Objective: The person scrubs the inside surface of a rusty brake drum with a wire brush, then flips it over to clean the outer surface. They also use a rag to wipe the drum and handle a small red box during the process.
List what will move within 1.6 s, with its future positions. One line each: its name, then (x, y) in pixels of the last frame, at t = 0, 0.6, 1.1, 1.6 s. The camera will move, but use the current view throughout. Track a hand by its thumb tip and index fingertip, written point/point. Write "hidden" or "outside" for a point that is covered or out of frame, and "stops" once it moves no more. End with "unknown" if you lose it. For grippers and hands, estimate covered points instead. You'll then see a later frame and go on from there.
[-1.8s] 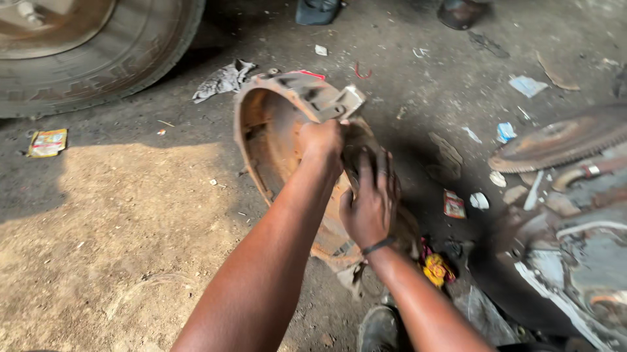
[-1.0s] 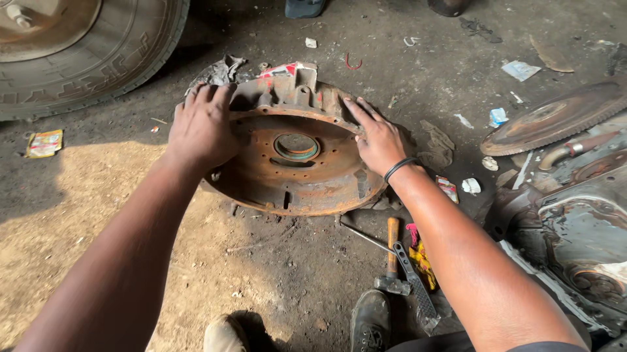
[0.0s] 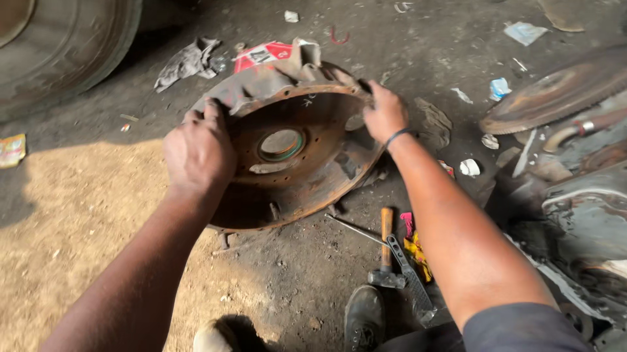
rusty metal drum housing: (286, 145) (282, 136) (289, 130) (300, 134)
dark-handled wire brush: (411, 279) (411, 279) (411, 279) (397, 247)
left hand: (214, 129)/(208, 104) (225, 123)/(208, 97) (303, 63)/(270, 54) (307, 62)/(291, 52)
right hand: (366, 107)/(368, 81) (369, 115)/(371, 91) (379, 118)/(382, 90) (390, 242)/(387, 251)

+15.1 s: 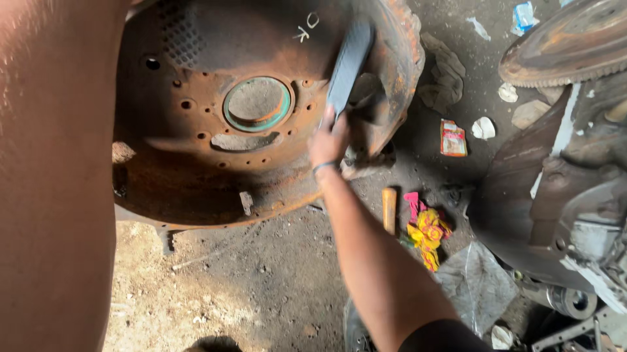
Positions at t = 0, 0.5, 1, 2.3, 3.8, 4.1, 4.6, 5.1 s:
rusty metal drum housing: hidden hidden hidden (223, 347) (286, 218) (284, 218) (282, 217) (266, 235)
dark-handled wire brush: (346, 73) (279, 195) (272, 262) hidden (285, 247) stops
right hand: (327, 103)/(319, 110) (280, 226)/(281, 231) (282, 273)/(290, 258) (294, 138)/(308, 73) (304, 86)/(300, 44) (302, 79)/(301, 30) (306, 72)/(306, 29) (253, 94)/(227, 32)

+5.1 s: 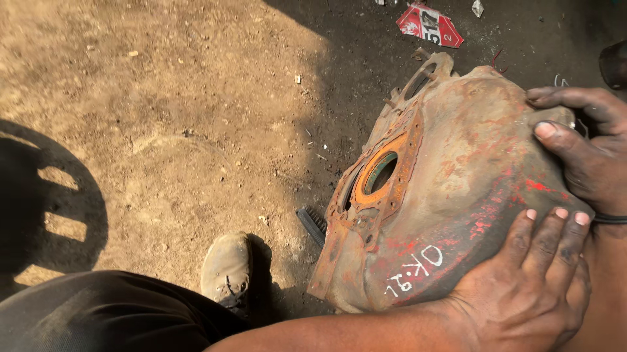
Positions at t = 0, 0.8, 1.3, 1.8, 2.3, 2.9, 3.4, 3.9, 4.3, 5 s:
rusty metal drum housing: (446, 191) (461, 217) (493, 211) (443, 160) (417, 139) (464, 120) (443, 105) (438, 111) (440, 116) (431, 127)
left hand: (564, 300)/(568, 251) (520, 277)/(506, 168) (501, 312)/(525, 203) (427, 178)/(497, 101) (417, 127)/(447, 41) (434, 120)/(489, 66) (559, 20)/(480, 0) (528, 28)/(473, 17) (521, 42)/(457, 30) (522, 63)/(477, 32)
right hand: (534, 126)/(539, 97) (490, 87)/(503, 64) (499, 115)/(523, 72) (509, 36)/(528, 28) (507, 10)/(532, 3) (569, 43)/(600, 26) (551, 27)/(569, 31) (557, 14)/(573, 13) (595, 37)/(571, 36) (549, 116)/(533, 125)

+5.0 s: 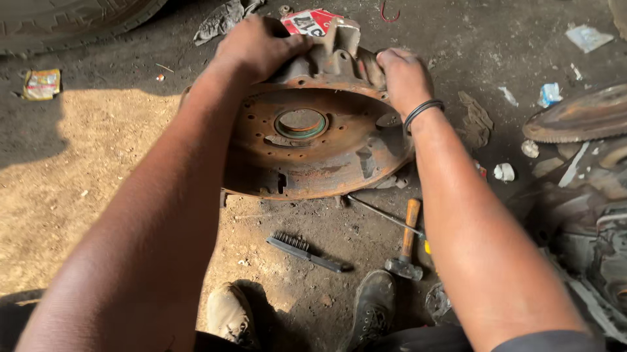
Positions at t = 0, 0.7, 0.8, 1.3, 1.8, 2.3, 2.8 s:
rusty metal drum housing: (302, 119) (287, 126) (288, 128) (296, 121) stops
dark-handled wire brush: (308, 254) (308, 254) (308, 254) (301, 250) (348, 196) (337, 187) (308, 197)
left hand: (312, 43)/(279, 38) (323, 44)/(280, 65) (340, 45)/(284, 48) (342, 41)/(297, 34) (343, 39)/(304, 30) (339, 39)/(307, 30) (339, 32)/(320, 30)
right hand: (387, 60)/(383, 72) (363, 51)/(349, 58) (363, 49)/(353, 56) (313, 264)/(321, 241) (365, 205)/(370, 201) (352, 199)/(345, 181) (313, 219)/(322, 217)

